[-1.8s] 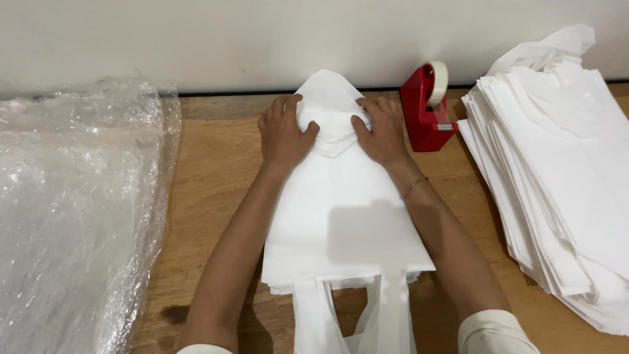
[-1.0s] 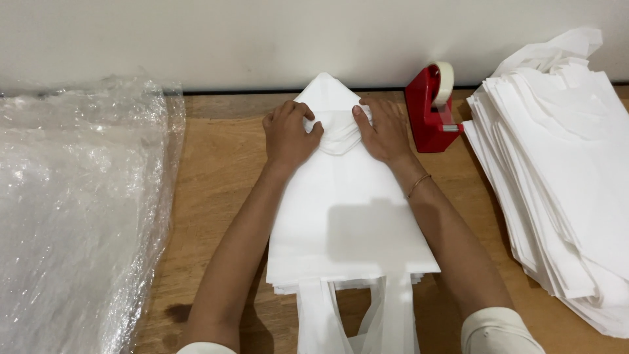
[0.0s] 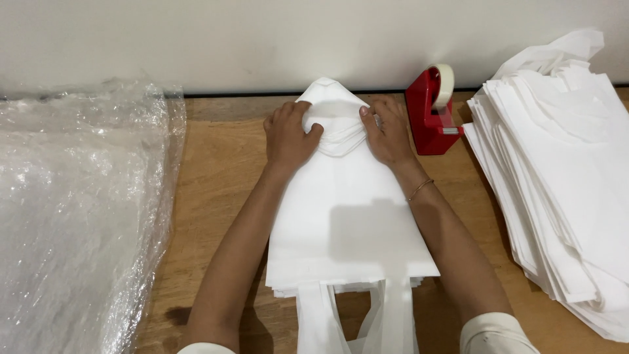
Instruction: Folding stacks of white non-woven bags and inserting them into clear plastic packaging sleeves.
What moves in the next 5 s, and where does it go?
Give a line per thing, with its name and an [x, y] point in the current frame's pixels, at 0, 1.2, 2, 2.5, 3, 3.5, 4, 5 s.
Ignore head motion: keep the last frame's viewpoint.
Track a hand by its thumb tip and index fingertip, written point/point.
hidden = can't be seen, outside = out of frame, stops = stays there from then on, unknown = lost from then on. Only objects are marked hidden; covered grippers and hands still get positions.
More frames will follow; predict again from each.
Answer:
left hand: [315, 126]/[308, 106] [318, 124]/[311, 121] [314, 125]/[310, 102] [315, 110]/[314, 129] [320, 125]/[311, 121] [319, 127]/[298, 92] [315, 109]/[315, 124] [317, 123]/[308, 107]
right hand: [364, 105]/[367, 121] [354, 105]/[361, 104] [355, 112]/[363, 117] [355, 106]/[356, 114] [357, 107]/[361, 106] [351, 115]/[358, 115] [350, 112]/[352, 115] [350, 109]/[356, 113]

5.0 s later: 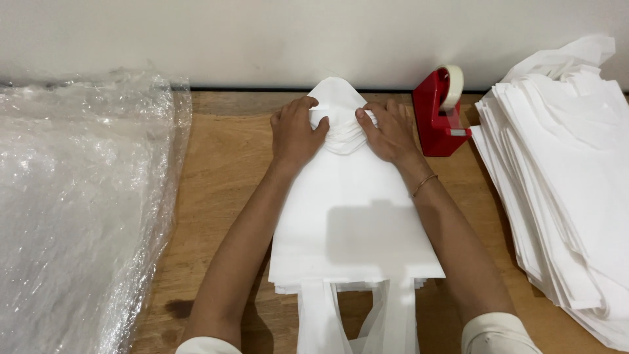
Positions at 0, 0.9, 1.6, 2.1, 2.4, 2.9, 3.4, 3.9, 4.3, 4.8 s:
left hand: [324, 120]/[316, 104] [329, 109]/[322, 129] [327, 120]/[309, 91] [326, 108]/[323, 125] [326, 120]/[322, 117] [325, 118]/[314, 95] [328, 110]/[323, 123] [326, 117]/[315, 97] [323, 118]/[321, 103] [323, 122]/[324, 121]
right hand: [358, 107]/[364, 112] [362, 102]/[359, 108] [353, 114]/[364, 110] [355, 100]/[362, 107] [356, 96]/[359, 124] [360, 98]/[357, 100] [371, 92]/[364, 109] [367, 94]/[360, 107] [368, 98]/[360, 114] [359, 94]/[362, 119]

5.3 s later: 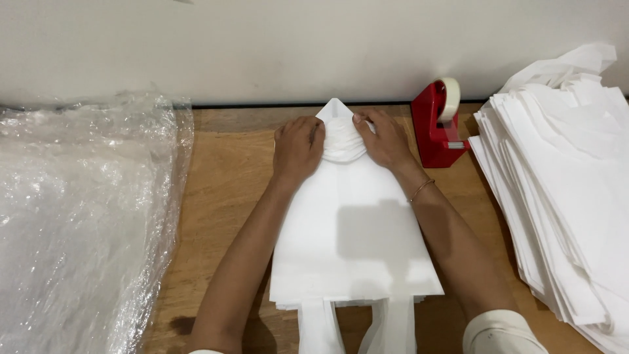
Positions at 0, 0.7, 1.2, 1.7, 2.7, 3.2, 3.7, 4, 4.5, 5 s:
clear plastic sleeve: [83, 231] [83, 231] [83, 231] [83, 231] [83, 231] [83, 231] [106, 250] [95, 252] [59, 260] [57, 259]
left hand: [321, 127]/[323, 128] [329, 134]/[319, 123] [285, 228]/[267, 189] [285, 289]/[275, 245] [285, 312]/[259, 255] [153, 353]/[103, 333] outside outside outside outside
right hand: [354, 116]/[357, 116] [343, 128]/[353, 112] [417, 248]/[421, 209] [415, 284]/[412, 242] [442, 293]/[437, 238] outside/[229, 341] [145, 286]/[122, 272] [148, 227]/[145, 223] [64, 278]/[89, 236] [87, 201]/[129, 223]

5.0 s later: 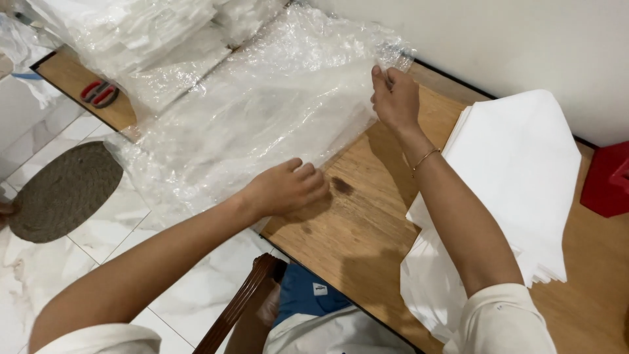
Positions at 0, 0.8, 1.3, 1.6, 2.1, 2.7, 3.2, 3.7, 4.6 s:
stack of white non-woven bags: [501, 185] [501, 185] [501, 185] [501, 185] [501, 185] [501, 185] [501, 185] [501, 185] [519, 182]
clear plastic sleeve: [260, 108] [304, 111] [293, 123] [303, 112] [300, 113] [282, 113] [288, 114] [328, 122] [328, 122]
left hand: [318, 207]/[326, 181] [284, 87]/[253, 63] [348, 198]/[347, 185] [330, 137]/[330, 139] [346, 131]/[352, 128] [346, 173]/[356, 173] [336, 169]/[346, 163] [434, 249]/[454, 209] [494, 176]/[457, 151]
right hand: [376, 67]/[386, 94] [398, 166]/[402, 137] [412, 178]/[407, 169] [436, 129]/[433, 126] [333, 166]/[333, 143] [314, 100]/[337, 64] [309, 152]/[314, 119] [553, 237]/[573, 212] [606, 237]/[596, 220]

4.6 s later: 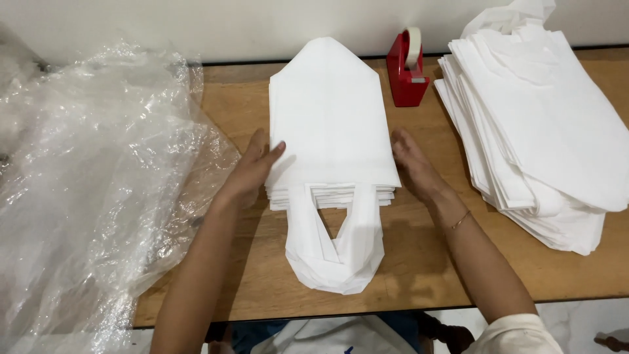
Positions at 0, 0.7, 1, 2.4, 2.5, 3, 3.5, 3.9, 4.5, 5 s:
stack of white non-woven bags: [329, 126] [325, 126] [326, 129] [342, 115] [346, 113] [333, 126] [334, 125] [340, 125] [330, 125] [335, 129]
clear plastic sleeve: [108, 182] [108, 182] [108, 182] [108, 182] [108, 182] [108, 182] [108, 182] [108, 182] [108, 182] [74, 199]
left hand: [286, 141]/[261, 133] [288, 154]/[255, 149] [299, 163]/[282, 164] [318, 138]/[281, 113] [322, 127]/[284, 103] [313, 176]/[287, 196] [315, 156]/[288, 183] [327, 161]/[292, 182] [333, 202]/[294, 195] [175, 237]/[177, 231]
right hand: [393, 135]/[394, 121] [384, 153]/[399, 149] [363, 165]/[369, 160] [355, 186]/[350, 154] [353, 173]/[363, 147] [341, 183]/[336, 168] [353, 187]/[346, 174] [372, 151]/[371, 164] [350, 155]/[400, 152] [378, 181]/[389, 166]

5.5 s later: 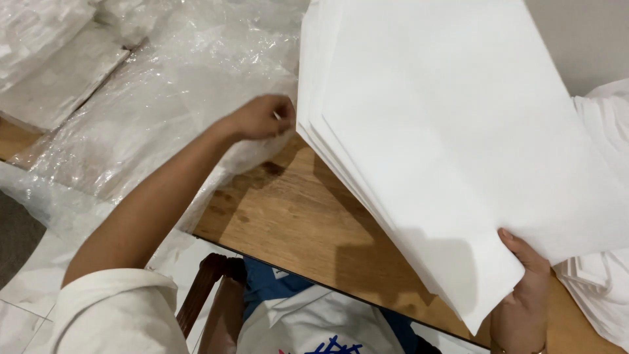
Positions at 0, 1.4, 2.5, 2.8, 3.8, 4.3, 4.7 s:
stack of white non-woven bags: [457, 138] [523, 163] [357, 184] [360, 170] [347, 171] [349, 170] [355, 162]
clear plastic sleeve: [187, 103] [226, 107] [199, 108] [194, 108] [196, 109] [198, 106] [213, 101]
left hand: [290, 125]/[291, 123] [285, 104]/[309, 79] [265, 136]/[247, 116] [242, 119]/[249, 97] [384, 105]/[381, 106] [347, 105]/[347, 106] [262, 130]/[273, 104]
right hand: [507, 238]/[509, 264] [530, 292]/[574, 247] [394, 247]/[409, 206] [418, 225]/[417, 221] [381, 235]/[366, 250] [382, 228]/[367, 245] [387, 223]/[376, 230]

